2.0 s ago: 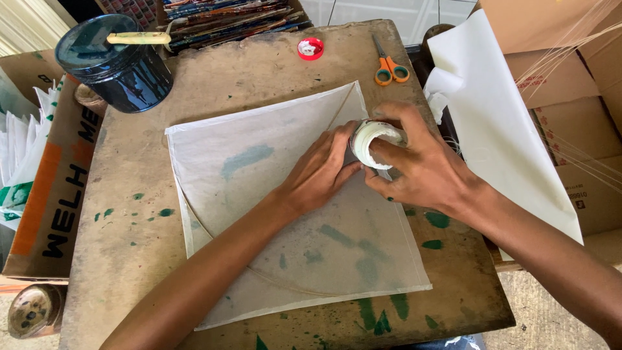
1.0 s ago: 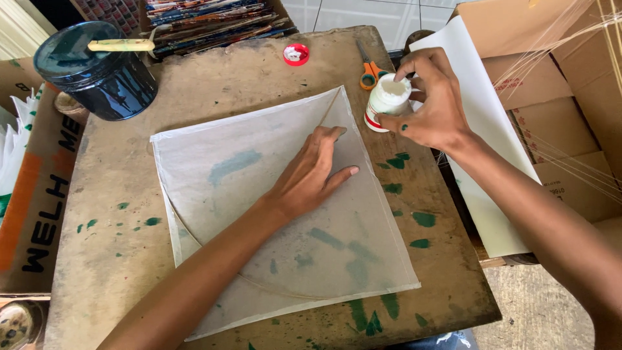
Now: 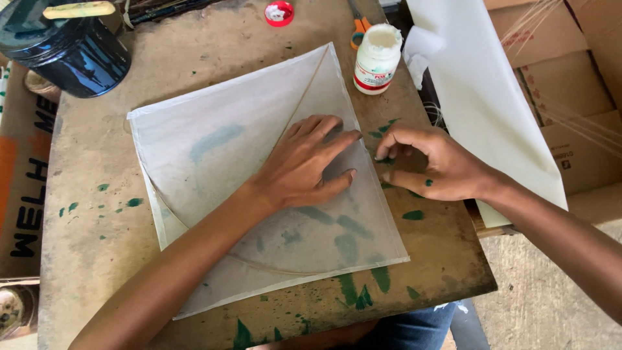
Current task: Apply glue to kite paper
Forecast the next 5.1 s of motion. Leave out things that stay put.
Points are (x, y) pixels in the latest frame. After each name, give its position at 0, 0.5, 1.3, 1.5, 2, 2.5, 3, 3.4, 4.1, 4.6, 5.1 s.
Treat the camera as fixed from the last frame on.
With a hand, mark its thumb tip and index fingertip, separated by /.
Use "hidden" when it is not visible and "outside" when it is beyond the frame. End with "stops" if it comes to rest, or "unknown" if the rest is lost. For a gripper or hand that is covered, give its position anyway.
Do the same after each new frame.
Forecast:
white glue jar with red label: (377, 60) (377, 60) (377, 60) (377, 60) (377, 60) (377, 60) (377, 60) (377, 60) (371, 59) (377, 71) (386, 98)
left hand: (349, 171)/(359, 137) (363, 187)/(359, 144) (363, 186)/(359, 144) (361, 185)/(357, 144) (359, 186)/(357, 143) (358, 185)/(357, 144) (360, 186)/(356, 144) (357, 188)/(356, 144) (356, 189)/(348, 135) (358, 190)/(349, 136) (362, 190)/(351, 138)
right hand: (393, 175)/(379, 162) (381, 172)/(372, 149) (384, 172)/(370, 150) (389, 176)/(370, 160) (391, 175)/(366, 151) (396, 185)/(367, 168) (396, 182)/(364, 154) (397, 158)/(384, 144) (366, 86)/(369, 59) (369, 97)/(372, 82) (375, 126)/(386, 112)

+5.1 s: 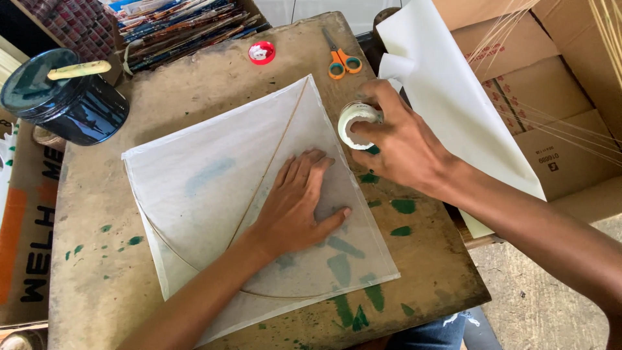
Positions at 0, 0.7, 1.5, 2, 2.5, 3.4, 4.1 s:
white glue jar with red label: (360, 124) (358, 125) (358, 99) stops
left hand: (348, 211)/(332, 163) (348, 212)/(334, 162) (345, 211)/(344, 175) (339, 203)/(346, 175) (340, 203)/(347, 179) stops
right hand: (354, 149)/(363, 136) (349, 149)/(363, 140) (365, 127)/(366, 92) (370, 198)/(355, 186) (375, 198)/(361, 194) (380, 210)/(366, 211) (383, 213)/(356, 191)

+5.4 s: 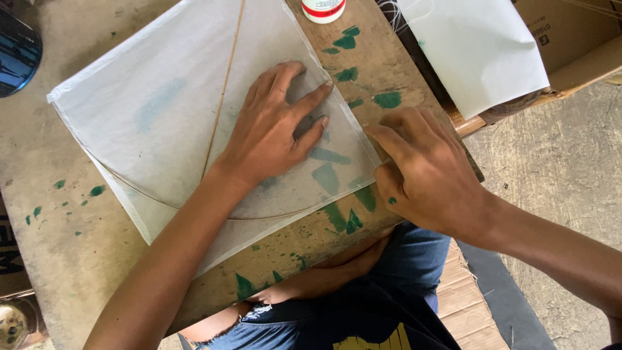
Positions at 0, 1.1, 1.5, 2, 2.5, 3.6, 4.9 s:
white glue jar with red label: (323, 9) (323, 9) outside outside outside outside outside
left hand: (326, 119)/(328, 85) (314, 124)/(317, 86) (310, 129)/(313, 84) (311, 130)/(307, 83) (310, 131)/(311, 87) (327, 155)/(335, 124) (326, 152)/(339, 131)
right hand: (388, 160)/(368, 128) (380, 43)/(357, 4) (314, 13)/outside (308, 15)/(320, 3) (310, 15)/outside (389, 133)/(358, 138) (381, 151)/(364, 148)

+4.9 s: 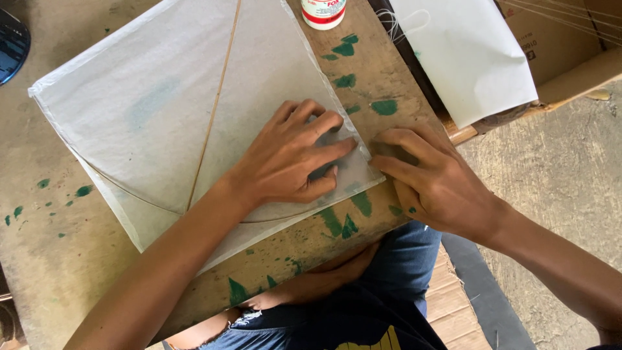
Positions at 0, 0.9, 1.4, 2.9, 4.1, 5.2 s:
right hand: (390, 167)/(373, 164) (402, 173)/(376, 168) (418, 182)/(384, 173) (425, 193)/(389, 178) (421, 193)/(385, 180) (411, 195)/(387, 178)

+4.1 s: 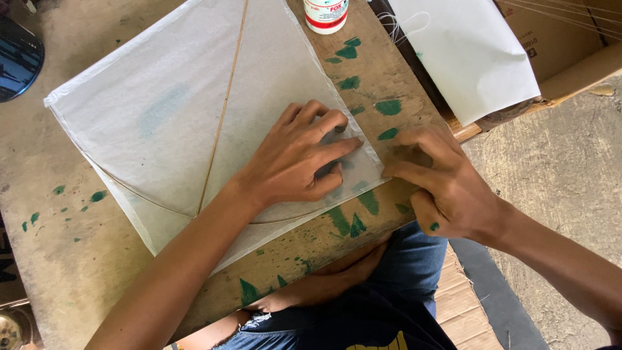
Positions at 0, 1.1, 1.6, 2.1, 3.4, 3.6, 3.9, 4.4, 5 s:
left hand: (338, 165)/(356, 144) (337, 165)/(355, 144) (338, 165)/(353, 144) (330, 149)/(349, 141) (327, 142)/(352, 139) stops
right hand: (425, 186)/(389, 175) (415, 189)/(391, 173) (409, 182)/(392, 170) (402, 158)/(375, 131) (360, 161)/(366, 115) (359, 159)/(367, 108) (357, 160)/(369, 109) stops

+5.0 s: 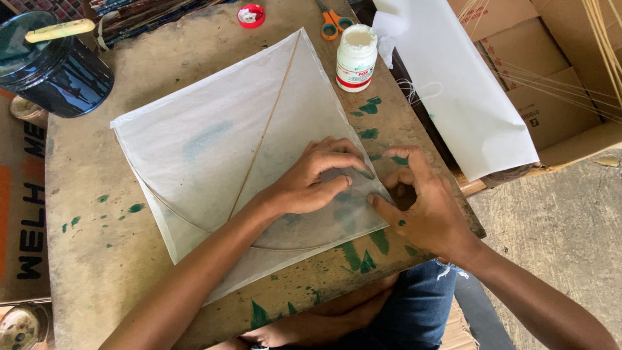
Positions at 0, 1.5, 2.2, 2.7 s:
left hand: (343, 179)/(368, 177) (325, 127)/(329, 129) (286, 93)/(291, 95) (336, 46)/(311, 51)
right hand: (373, 201)/(385, 157) (335, 131)/(357, 91) (329, 31)/(325, 5) (395, 71)/(400, 26)

